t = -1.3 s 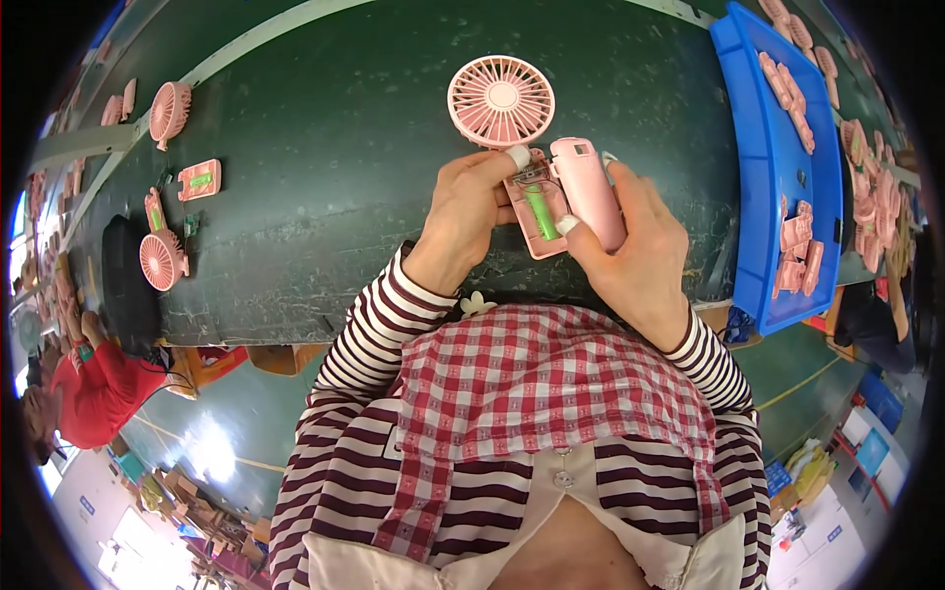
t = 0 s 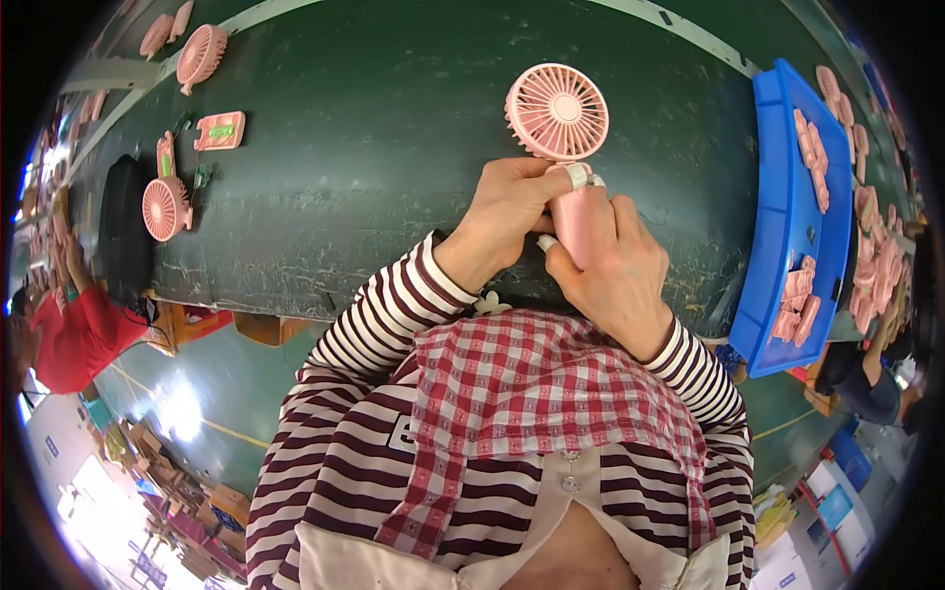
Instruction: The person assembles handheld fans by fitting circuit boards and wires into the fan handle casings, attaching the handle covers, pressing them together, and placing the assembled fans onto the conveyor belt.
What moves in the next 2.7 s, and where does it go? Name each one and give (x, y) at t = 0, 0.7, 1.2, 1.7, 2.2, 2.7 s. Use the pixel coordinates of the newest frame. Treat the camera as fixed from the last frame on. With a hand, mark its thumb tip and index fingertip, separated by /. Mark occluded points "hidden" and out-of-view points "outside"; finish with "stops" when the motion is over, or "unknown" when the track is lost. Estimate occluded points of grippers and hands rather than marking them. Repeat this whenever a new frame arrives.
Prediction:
pink handheld fan with round grille: (563, 139) (545, 123) (542, 127) (556, 128) (548, 129) outside
pink fan handle cover: (580, 221) (575, 207) (575, 212) (592, 208) (582, 207) (535, 75)
left hand: (577, 164)/(583, 174) (567, 157)/(578, 154) (565, 163)/(580, 155) (586, 179)/(594, 156) (585, 189)/(589, 156) (542, 36)/(547, 29)
right hand: (558, 244)/(590, 189) (572, 213)/(574, 213) (563, 214)/(564, 218) (558, 215)/(563, 197) (558, 216)/(562, 196) (562, 172)/(564, 145)

